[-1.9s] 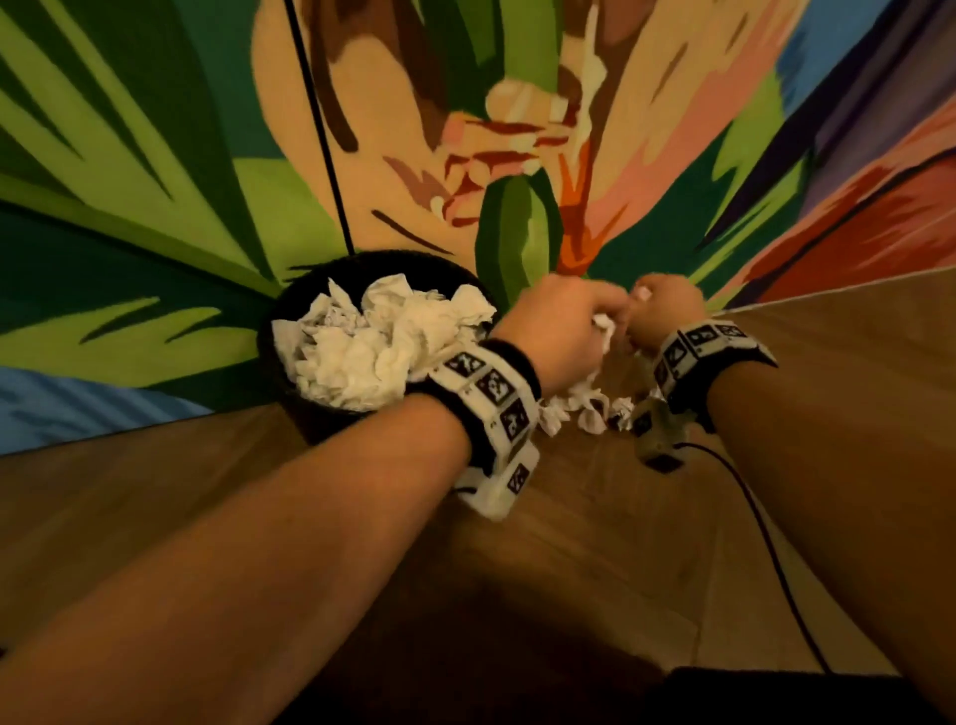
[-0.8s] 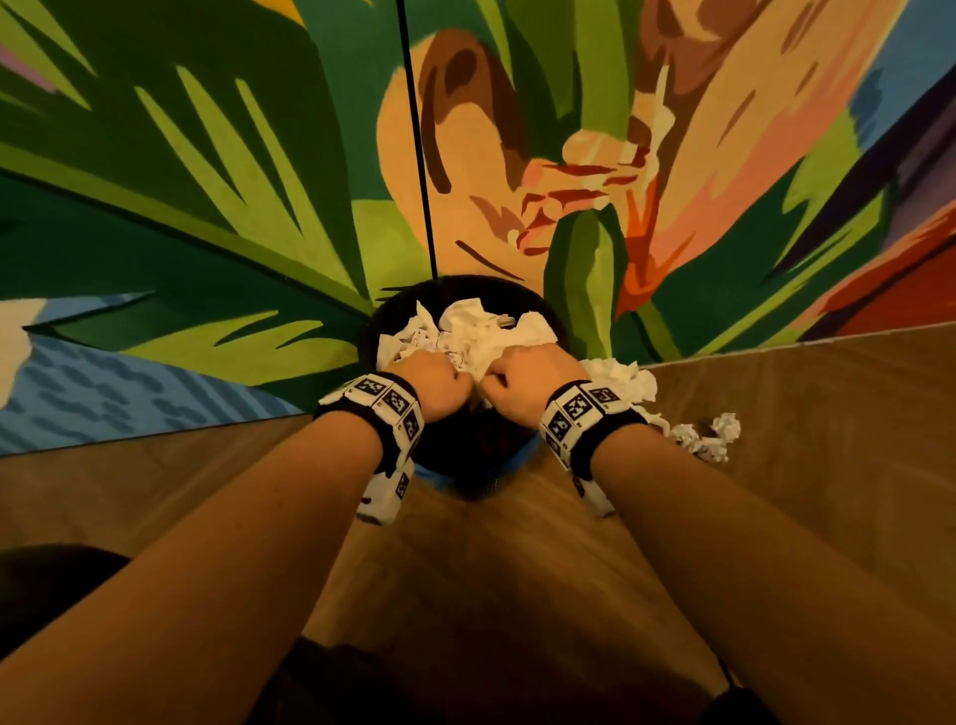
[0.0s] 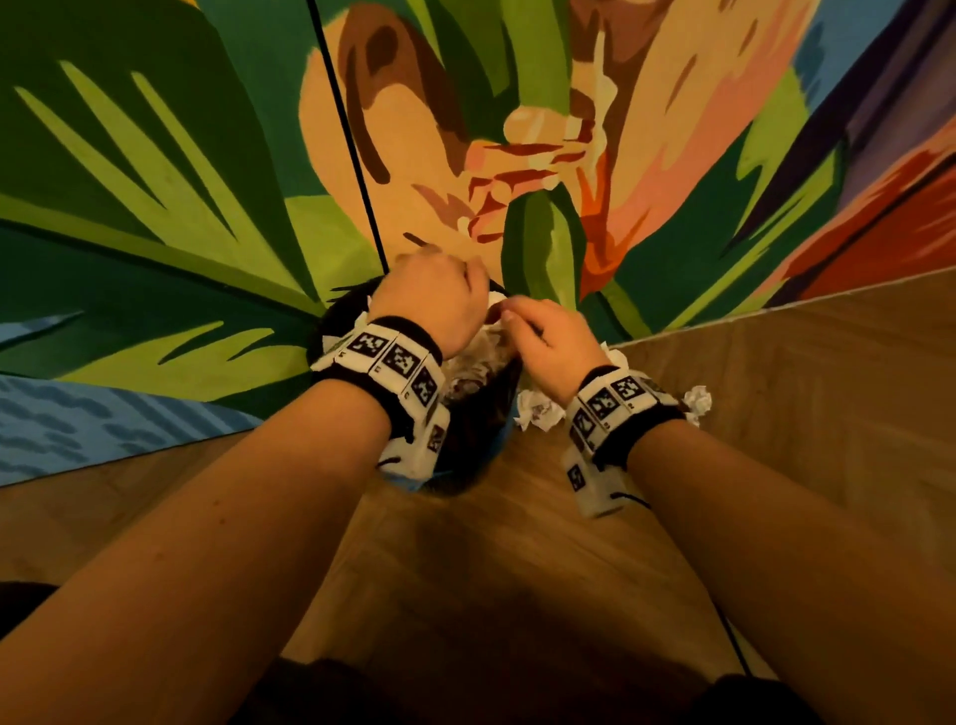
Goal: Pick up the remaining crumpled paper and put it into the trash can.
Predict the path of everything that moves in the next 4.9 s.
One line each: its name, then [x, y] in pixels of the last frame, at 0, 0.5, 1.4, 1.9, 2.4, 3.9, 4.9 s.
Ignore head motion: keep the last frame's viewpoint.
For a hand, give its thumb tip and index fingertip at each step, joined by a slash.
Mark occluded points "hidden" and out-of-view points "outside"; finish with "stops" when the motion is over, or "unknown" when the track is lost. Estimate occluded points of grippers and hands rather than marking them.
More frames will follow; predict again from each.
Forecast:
crumpled white tissue: hidden hidden [562, 360] [575, 402] [567, 432] [482, 134] hidden
large crumpled white tissue: hidden hidden [569, 341] [591, 339] hidden [541, 242] [436, 340]
left hand: [474, 256]/[450, 303] [606, 412]/[597, 405] [560, 363]/[557, 362] [575, 407]/[572, 403] [549, 442]/[565, 404] [484, 125]/[499, 158] [407, 406]/[397, 376]
right hand: [507, 313]/[484, 322] [633, 364]/[629, 368] [581, 333]/[576, 351] [603, 331]/[605, 334] [596, 325]/[613, 336] [563, 193]/[558, 174] [460, 360]/[466, 365]

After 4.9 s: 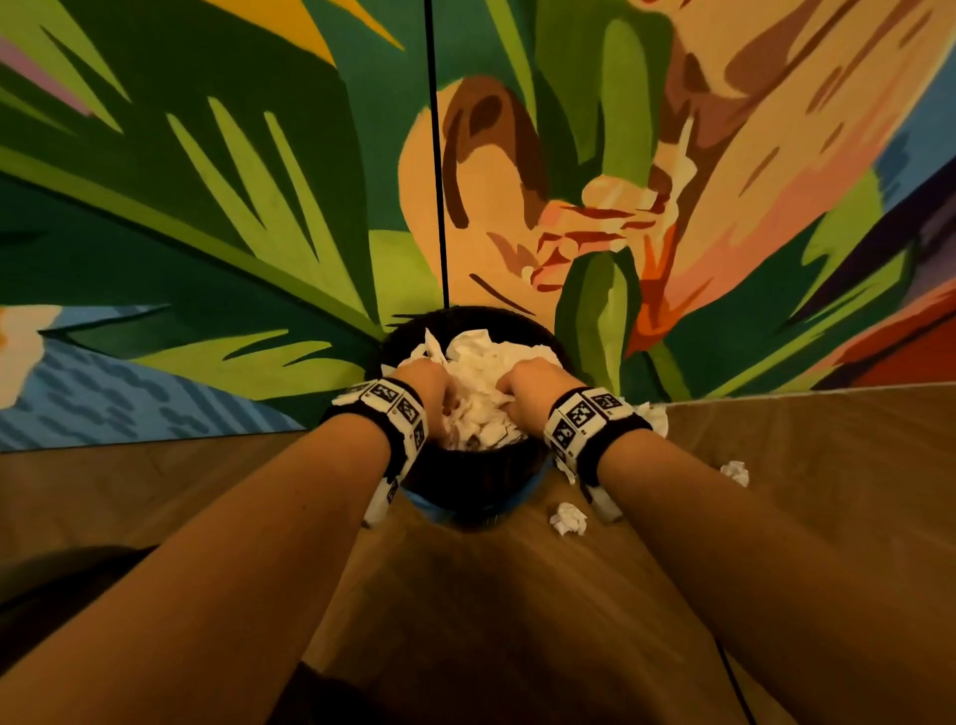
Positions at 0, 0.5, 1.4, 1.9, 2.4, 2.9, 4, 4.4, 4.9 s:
small white paper wad: [568, 519] [568, 519] [568, 519] [585, 498] [600, 481] [588, 470] [642, 461] [638, 249] [443, 348]
crumpled white tissue: hidden hidden hidden [645, 472] [645, 472] [648, 485] [717, 428] [691, 284] [526, 309]
left hand: [453, 441]/[446, 409] [456, 429]/[439, 411] [677, 410]/[684, 394] [590, 536]/[602, 499] [601, 485]/[592, 450] [595, 462]/[584, 483] [642, 475]/[658, 462] [681, 251]/[661, 258] [455, 361]/[445, 334]
right hand: [510, 404]/[516, 411] [506, 400]/[497, 404] [652, 350]/[642, 347] [668, 493]/[666, 487] [613, 491]/[608, 481] [673, 443]/[665, 445] [698, 425]/[701, 422] [682, 290]/[694, 257] [544, 298]/[532, 304]

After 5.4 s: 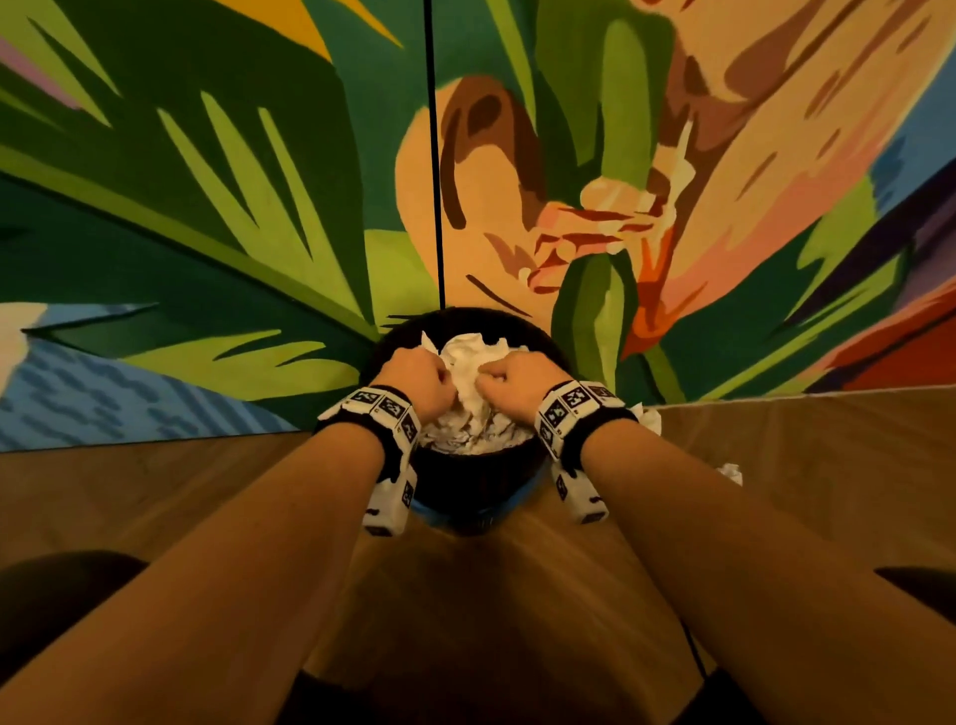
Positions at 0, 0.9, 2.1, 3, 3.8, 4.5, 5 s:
twisted white tissue: hidden hidden hidden [562, 453] [578, 485] [577, 509] [652, 427]
long white tissue: hidden hidden [618, 445] [609, 453] [602, 489] [609, 513] [679, 359]
left hand: [443, 380]/[435, 398] [461, 399]/[454, 394] [610, 491]/[608, 475] [565, 462]/[551, 455] [564, 490]/[582, 465] [580, 516]/[578, 501] [639, 432]/[651, 422]
right hand: [485, 379]/[484, 378] [508, 381]/[485, 388] [662, 460]/[652, 455] [610, 452]/[608, 459] [607, 473]/[600, 466] [613, 510]/[614, 507] [665, 365]/[668, 357]

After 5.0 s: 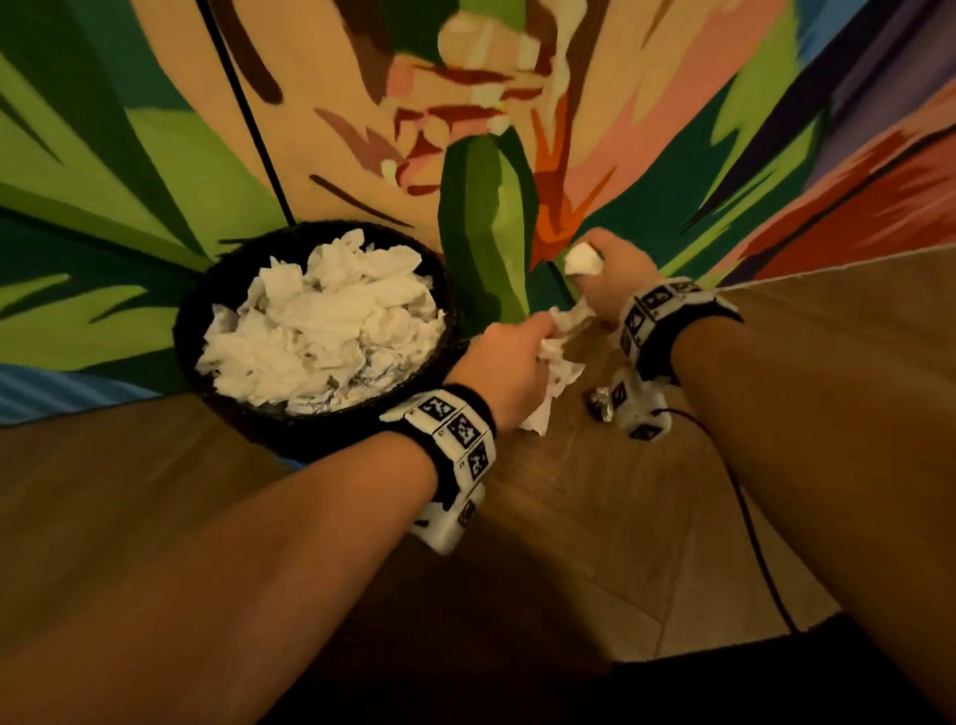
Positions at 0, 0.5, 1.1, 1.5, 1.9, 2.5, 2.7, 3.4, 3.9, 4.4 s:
crumpled paper ball: [602, 402] [602, 402] [602, 402] [602, 402] [602, 402] [602, 402] [602, 402] [585, 421] hidden hidden
flat wrinkled white tissue: [551, 389] [551, 389] [551, 389] [551, 389] [551, 389] [551, 389] [551, 389] [551, 389] [495, 347] hidden
twisted white tissue: [550, 350] [301, 208] [289, 330] hidden hidden hidden hidden hidden hidden hidden
long white tissue: [581, 266] [414, 220] [335, 331] hidden hidden hidden hidden hidden hidden hidden
left hand: [535, 358]/[548, 344] [285, 202]/[313, 181] [303, 362]/[283, 377] [313, 360]/[308, 373] [283, 328]/[277, 366] [404, 231]/[397, 275] [538, 334]/[530, 361] [532, 434]/[550, 400] [504, 358]/[506, 336] [502, 381]/[503, 360]
right hand: [567, 275]/[570, 266] [428, 228]/[403, 200] [359, 329]/[389, 346] [355, 362]/[394, 385] [380, 344]/[363, 334] [498, 250]/[477, 254] [584, 286]/[572, 291] [577, 431]/[580, 405] [626, 397]/[640, 385] [636, 395]/[656, 367]

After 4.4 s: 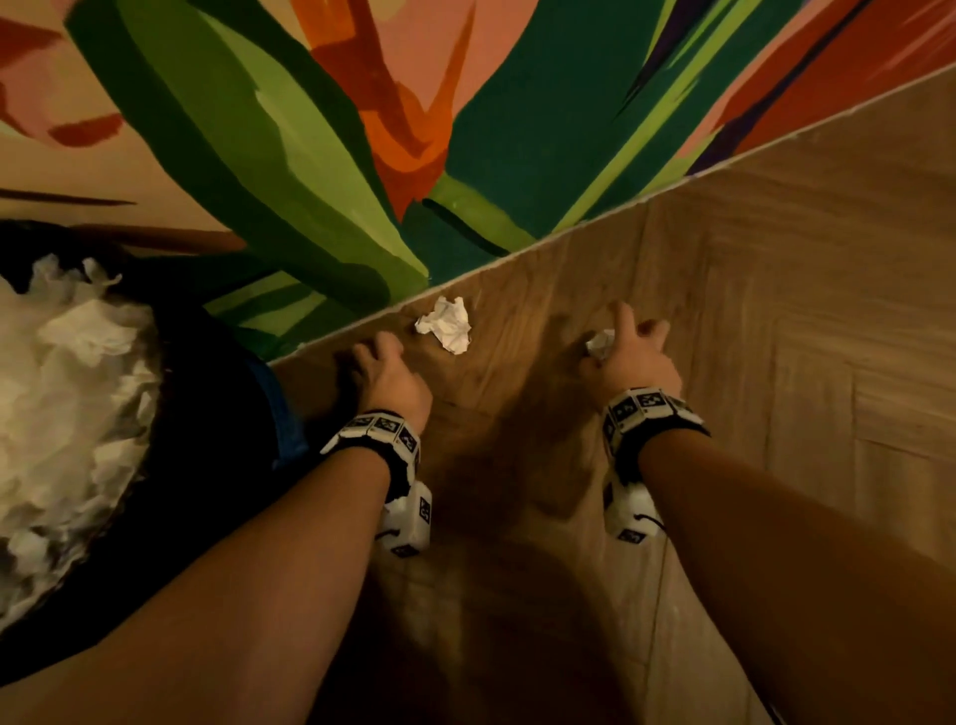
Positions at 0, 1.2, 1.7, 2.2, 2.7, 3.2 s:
crumpled paper ball: [602, 344] [309, 131] outside hidden hidden hidden
small white crumpled paper: [445, 323] [196, 174] outside hidden hidden hidden
left hand: [404, 377]/[401, 348] [216, 356]/[227, 314] outside outside outside outside
right hand: [587, 361]/[610, 316] [299, 178]/[322, 88] outside outside outside [114, 429]/[98, 360]

